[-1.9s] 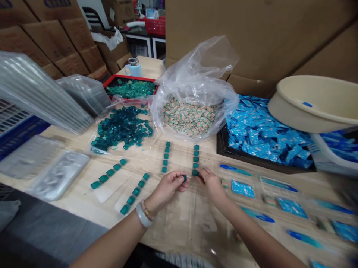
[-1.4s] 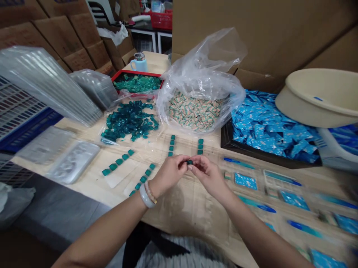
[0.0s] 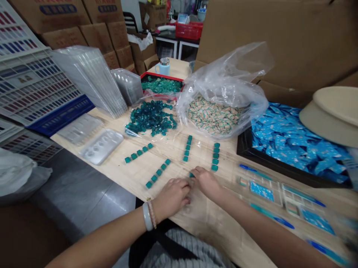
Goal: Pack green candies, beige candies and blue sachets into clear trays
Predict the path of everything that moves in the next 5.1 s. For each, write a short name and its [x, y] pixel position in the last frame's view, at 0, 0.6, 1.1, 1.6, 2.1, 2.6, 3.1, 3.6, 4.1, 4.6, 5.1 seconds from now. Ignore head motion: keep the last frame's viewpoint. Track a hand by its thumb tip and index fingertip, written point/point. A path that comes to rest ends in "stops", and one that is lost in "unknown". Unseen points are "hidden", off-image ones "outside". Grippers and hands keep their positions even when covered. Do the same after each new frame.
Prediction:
green square candy: hidden hidden hidden [164, 119] [178, 139] [192, 182] stops
green square candy: hidden hidden hidden hidden [176, 146] [180, 178] [183, 182] [189, 188] stops
left hand: [191, 204]/[194, 193] [164, 111]/[161, 112] [162, 112]/[159, 110] [163, 117]/[164, 120] [179, 140]/[181, 144] [184, 173]/[187, 174] [185, 180]/[185, 176] [180, 202]/[186, 188] [164, 125]/[166, 125] [163, 115]/[165, 113] [163, 121]/[164, 118]
right hand: [195, 178]/[190, 176] [168, 112]/[165, 112] [167, 112]/[166, 111] [164, 119]/[165, 116] [179, 141]/[179, 137] [195, 185]/[191, 183] [197, 187]/[193, 182] [193, 192]/[189, 192] [191, 167]/[193, 174] [169, 121]/[167, 123] [167, 121]/[164, 119]

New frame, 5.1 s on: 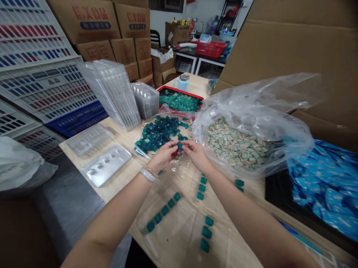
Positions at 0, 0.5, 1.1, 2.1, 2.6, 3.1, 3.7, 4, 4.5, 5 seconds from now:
green square candy: [180, 146] [184, 158] hidden hidden [203, 197] [208, 262] [200, 245] [201, 252] [200, 248] [200, 248]
green square candy: hidden hidden hidden hidden [195, 206] [192, 224] [188, 246] [193, 249] [209, 239] [213, 242]
left hand: [180, 147]/[181, 144] [187, 157]/[189, 158] [178, 157]/[180, 159] [166, 152]/[166, 146] [209, 200]/[207, 203] [210, 264]/[207, 267] [193, 263]/[204, 261] [199, 267]/[207, 259] [215, 262]/[225, 249] [217, 263]/[227, 252]
right hand: [184, 146]/[180, 143] [185, 157]/[186, 156] [181, 146]/[180, 148] [173, 135]/[173, 134] [208, 198]/[204, 194] outside [205, 259]/[199, 250] [211, 265]/[204, 254] [215, 259]/[213, 258] [219, 262]/[218, 262]

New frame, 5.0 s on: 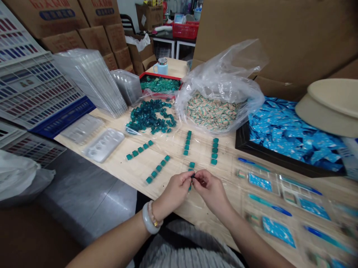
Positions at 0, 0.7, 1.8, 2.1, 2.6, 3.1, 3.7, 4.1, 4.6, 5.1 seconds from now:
green square candy: [193, 176] [192, 181] [186, 195] stops
green square candy: hidden hidden hidden hidden hidden [221, 149] [233, 179] [223, 179] stops
green square candy: hidden hidden hidden hidden hidden hidden [226, 183] [223, 182] [232, 183] [233, 186]
left hand: [192, 179]/[200, 174] [195, 180]/[194, 185] [162, 127]/[162, 126] [163, 122]/[161, 120] [161, 116]/[163, 115] [224, 146]/[221, 149] [236, 177]/[236, 182] [225, 183]/[226, 177] [236, 182]/[232, 172] [237, 193]/[234, 187]
right hand: [194, 180]/[194, 180] [195, 186]/[192, 180] [222, 162]/[216, 158] [179, 122]/[174, 122] [170, 117]/[170, 119] [224, 146]/[224, 148] [236, 185]/[232, 181] [228, 183]/[225, 183] [232, 186]/[230, 185] [237, 185]/[235, 190]

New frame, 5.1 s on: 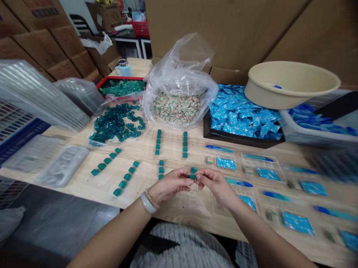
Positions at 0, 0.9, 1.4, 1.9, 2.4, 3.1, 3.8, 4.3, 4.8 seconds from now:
green square candy: [192, 177] [186, 170] [172, 162] [152, 155] [145, 157] [139, 152] [123, 140] [122, 127] [167, 127]
left hand: [195, 184]/[195, 178] [188, 176]/[187, 174] [176, 165]/[177, 165] [153, 154]/[156, 156] [145, 160]/[142, 164] [142, 153]/[141, 154] [123, 133]/[125, 137] [123, 125]/[123, 125] [164, 131]/[167, 120]
right hand: [195, 176]/[196, 180] [190, 173]/[188, 171] [178, 163]/[178, 168] [157, 154]/[156, 157] [152, 158]/[152, 160] [144, 122]/[142, 126] [132, 72]/[130, 73] [121, 119]/[115, 120] [166, 128]/[167, 129]

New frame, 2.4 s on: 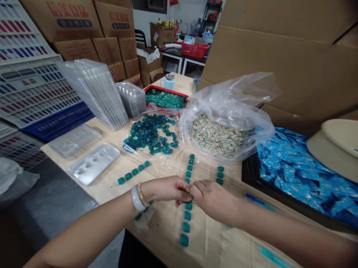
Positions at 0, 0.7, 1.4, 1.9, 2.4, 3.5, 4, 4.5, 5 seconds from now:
green square candy: [189, 194] [185, 186] [165, 160] [168, 146] [222, 166] [229, 230] [225, 230] stops
left hand: [195, 203]/[189, 205] [191, 191]/[185, 188] [168, 154]/[167, 157] [170, 145]/[168, 144] [219, 171]/[224, 158] [167, 149]/[165, 142] [161, 149]/[164, 144] [164, 149]/[165, 142] [167, 141]/[168, 140]
right hand: [195, 196]/[193, 197] [193, 149]/[189, 151] [186, 91]/[183, 90] [170, 138]/[164, 137] [223, 168]/[220, 167] [235, 239]/[225, 228] [236, 230]/[229, 221] [163, 146]/[163, 144] [168, 149]/[170, 146]

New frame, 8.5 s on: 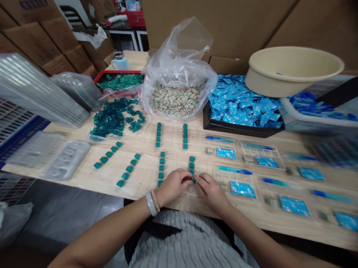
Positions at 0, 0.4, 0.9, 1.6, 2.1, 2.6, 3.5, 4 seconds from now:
left hand: [191, 181]/[195, 179] [189, 184]/[191, 184] [192, 167]/[194, 169] [191, 168]/[193, 168] [193, 167]/[194, 168] [194, 166]/[194, 168] [190, 166]/[192, 168] [186, 159]/[183, 160]
right hand: [197, 183]/[191, 178] [195, 185]/[190, 184] [200, 175]/[191, 173] [203, 176]/[197, 177] [202, 174]/[193, 174] [202, 172]/[194, 173] [204, 170]/[201, 171] [192, 142]/[196, 142]

